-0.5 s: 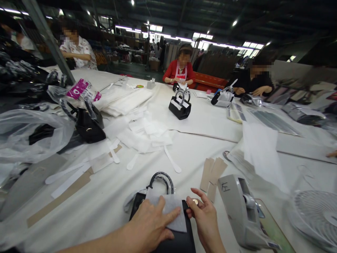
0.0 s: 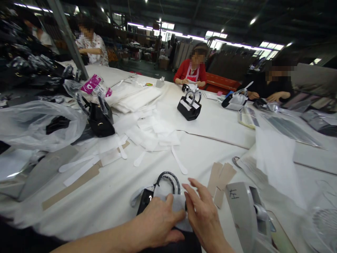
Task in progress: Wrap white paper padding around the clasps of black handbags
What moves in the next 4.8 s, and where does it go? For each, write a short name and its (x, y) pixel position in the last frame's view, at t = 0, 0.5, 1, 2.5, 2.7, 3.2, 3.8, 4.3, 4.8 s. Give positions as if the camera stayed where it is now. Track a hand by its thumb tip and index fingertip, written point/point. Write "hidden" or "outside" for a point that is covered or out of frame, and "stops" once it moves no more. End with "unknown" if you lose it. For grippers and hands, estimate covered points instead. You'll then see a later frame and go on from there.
black handbag with gold clasp: (167, 228) (157, 232) (154, 229) (161, 231) (161, 231) (160, 230) (161, 231) (160, 230) (161, 226)
white paper padding sheet: (176, 209) (157, 204) (159, 199) (171, 216) (171, 216) (167, 215) stops
left hand: (182, 238)/(182, 215) (150, 194)/(151, 188) (141, 189)/(145, 190) (169, 204)/(169, 205) (169, 206)/(172, 197) (166, 197)/(177, 202) (171, 202)/(172, 202) (167, 191)/(170, 192) (165, 190)/(169, 190)
right hand: (186, 194)/(182, 185) (157, 218)/(151, 193) (162, 216)/(152, 213) (179, 205)/(174, 196) (180, 204)/(176, 195) (182, 204)/(178, 196) (183, 206)/(180, 197) (177, 208)/(178, 194) (172, 198)/(166, 191)

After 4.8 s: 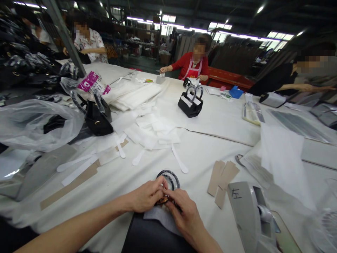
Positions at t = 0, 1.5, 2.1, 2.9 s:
black handbag with gold clasp: (157, 229) (158, 220) (167, 217) (158, 212)
white paper padding sheet: (163, 215) (159, 212) (157, 213) (156, 208)
left hand: (163, 191)/(167, 191) (157, 186)/(157, 185) (154, 189)/(153, 184) (151, 179)/(151, 181)
right hand: (170, 200)/(163, 192) (161, 185)/(159, 191) (161, 193)/(159, 195) (156, 182)/(153, 182)

